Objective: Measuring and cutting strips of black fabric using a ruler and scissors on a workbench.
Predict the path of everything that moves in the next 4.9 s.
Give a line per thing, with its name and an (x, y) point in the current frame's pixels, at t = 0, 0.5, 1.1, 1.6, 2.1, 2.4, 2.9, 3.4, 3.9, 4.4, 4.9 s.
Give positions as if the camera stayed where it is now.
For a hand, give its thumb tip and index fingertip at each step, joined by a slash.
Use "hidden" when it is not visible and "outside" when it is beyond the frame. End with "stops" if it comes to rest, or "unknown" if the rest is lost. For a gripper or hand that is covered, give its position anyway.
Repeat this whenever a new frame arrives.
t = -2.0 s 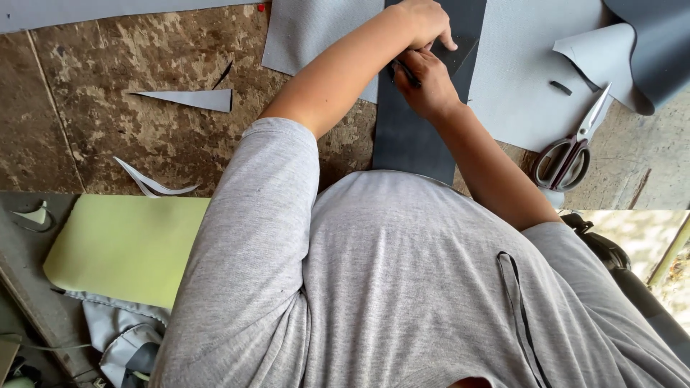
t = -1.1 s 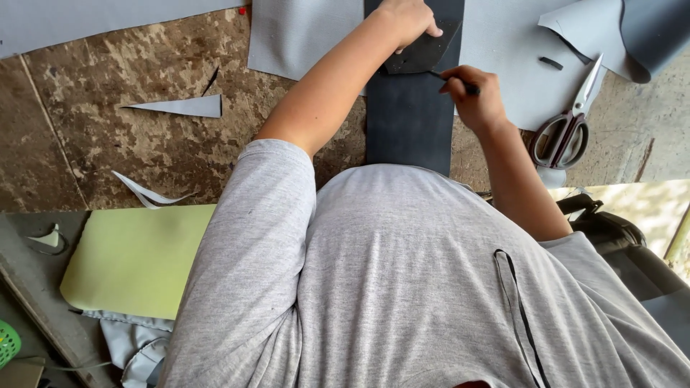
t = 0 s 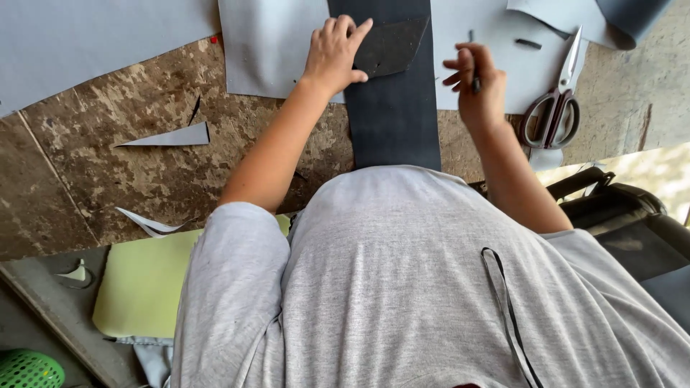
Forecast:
black textured polygon template: (388, 47) (384, 137) (392, 76) (389, 63) (390, 62) (377, 16) (383, 18) (395, 29) (379, 9) (378, 12) (377, 16)
black and silver pen: (474, 63) (457, 118) (453, 73) (449, 60) (451, 58) (434, 25) (438, 26) (422, 27) (417, 28) stops
left hand: (368, 75)/(373, 21) (346, 161)/(357, 131) (354, 101)/(357, 90) (351, 91)/(355, 80) (351, 90)/(356, 81) (335, 30)/(344, 16) (344, 32)/(346, 12) (369, 41)/(357, 1) (345, 11)/(345, 7) (347, 12)/outside (345, 13)/outside
right hand: (462, 55)/(454, 54) (419, 148)/(440, 128) (427, 91)/(432, 89) (425, 76)/(432, 75) (427, 75)/(432, 74) (429, 24)/(431, 20) (417, 22)/(431, 3) (404, 52)/(422, 15) (432, 23)/(412, 21) (397, 31)/(413, 10) (395, 32)/(414, 13)

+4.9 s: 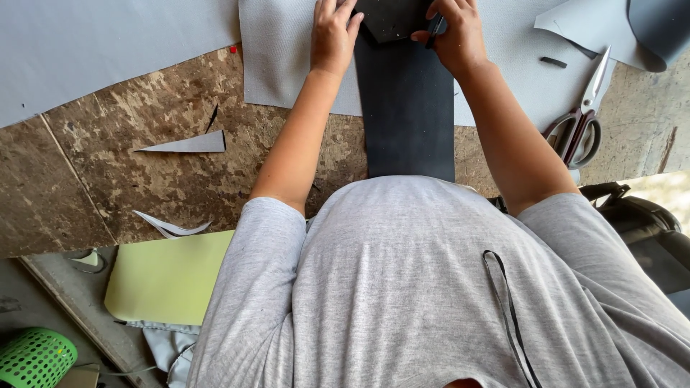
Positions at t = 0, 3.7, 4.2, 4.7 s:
black textured polygon template: (394, 18) (400, 26) (400, 26) (399, 87)
black and silver pen: (434, 28) (397, 53) (429, 44) (521, 37)
right hand: (411, 34)/(433, 16) (398, 49)/(384, 54) (433, 41)/(416, 45) (514, 17)/(492, 9)

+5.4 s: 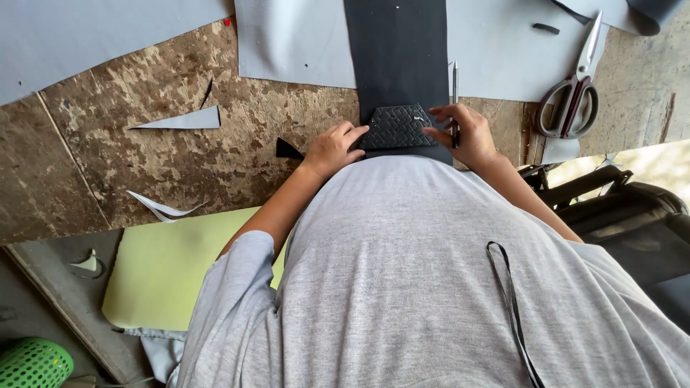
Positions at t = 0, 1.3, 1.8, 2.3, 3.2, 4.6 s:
black textured polygon template: (399, 126) (407, 39) (405, 34) (405, 34) (410, 30) (400, 30)
black and silver pen: (455, 103) (466, 34) (463, 30) (463, 31) (466, 31) hidden
left hand: (362, 155)/(368, 128) (369, 67)/(370, 53) (369, 65)/(369, 52) (369, 64)/(369, 52) (402, 48)/(403, 32) (414, 59)/(422, 39)
right hand: (424, 129)/(440, 119) (440, 57)/(451, 47) (438, 50)/(449, 40) (439, 50)/(450, 41) (439, 50)/(451, 42) outside

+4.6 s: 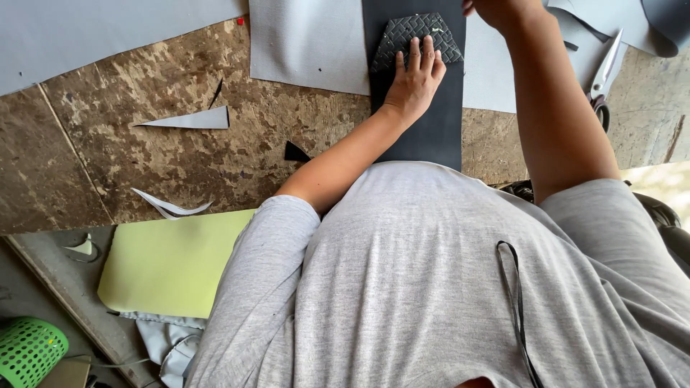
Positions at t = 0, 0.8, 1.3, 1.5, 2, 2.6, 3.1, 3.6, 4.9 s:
black textured polygon template: (416, 41) (435, 71) (415, 125) (417, 116) (417, 103) (416, 100) (419, 100) (426, 94) (426, 94)
black and silver pen: hidden (546, 90) (467, 112) (472, 99) (473, 85) (473, 84) (474, 84) (499, 96) (476, 122)
left hand: (429, 72)/(438, 53) (416, 75)/(426, 33) (383, 143)/(383, 127) (381, 122)/(382, 108) (380, 102)/(379, 88) (380, 99)/(379, 85) (387, 96)/(387, 82) (412, 93)/(432, 74) (443, 79)/(419, 78)
right hand: outside/(441, 10) (531, 84)/(524, 83) (431, 151)/(447, 123) (431, 141)/(449, 111) (430, 128)/(450, 98) (431, 126)/(451, 97) (430, 125)/(453, 97) (473, 107)/(476, 87) (473, 116)/(459, 118)

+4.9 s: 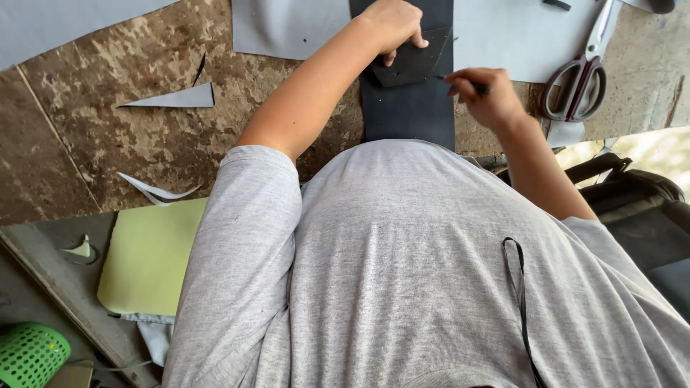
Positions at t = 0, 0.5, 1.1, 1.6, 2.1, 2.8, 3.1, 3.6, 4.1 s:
black textured polygon template: (410, 59) (410, 59) (411, 79) (407, 100) (405, 66) (405, 64) (404, 63) (410, 60) (405, 54)
black and silver pen: (461, 83) (472, 51) (522, 89) (469, 95) (466, 60) (466, 59) (466, 58) (468, 58) (479, 42)
left hand: (427, 43)/(403, 42) (415, 48)/(406, 32) (372, 96)/(384, 74) (364, 125)/(370, 113) (369, 97)/(373, 87) (369, 93)/(373, 83) (370, 92)/(373, 84) (399, 84)/(405, 72) (412, 84)/(428, 66)
right hand: (458, 77)/(445, 80) (464, 48)/(451, 52) (487, 90)/(494, 79) (433, 118)/(443, 109) (434, 81)/(441, 74) (433, 79)/(442, 72) (434, 80)/(442, 73) (434, 78)/(446, 76) (481, 23)/(463, 33)

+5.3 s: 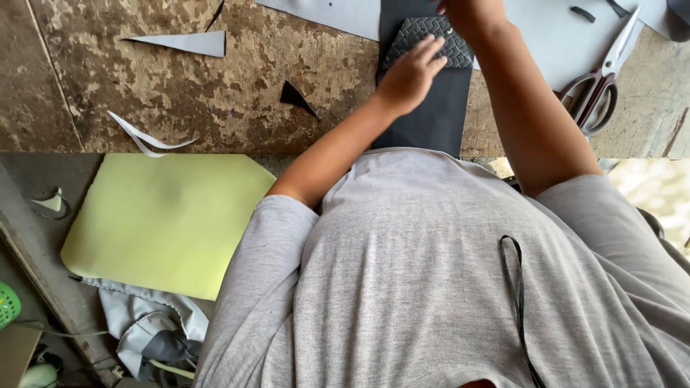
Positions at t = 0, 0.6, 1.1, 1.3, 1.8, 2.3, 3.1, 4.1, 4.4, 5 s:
black textured polygon template: (427, 43) (437, 78) (423, 103) (425, 103) (427, 93) (428, 91) (437, 92) (435, 81) stops
black and silver pen: (442, 6) (486, 87) (467, 117) (472, 101) (475, 90) (479, 85) (480, 87) (430, 121) (436, 120) (506, 83)
left hand: (425, 65)/(443, 49) (406, 96)/(404, 60) (386, 106)/(397, 98) (394, 105)/(397, 91) (399, 97)/(399, 84) (401, 96)/(400, 82) (433, 81)/(435, 74) (414, 81)/(441, 61) (415, 81)/(440, 62) (414, 78)/(437, 56)
right hand: (410, 32)/(419, 28) (446, 110)/(479, 88) (441, 134)/(457, 121) (436, 131)/(462, 108) (440, 119)/(464, 96) (441, 118)/(467, 94) (442, 117)/(470, 91) (423, 116)/(418, 113) (433, 118)/(426, 114) (508, 80)/(494, 75)

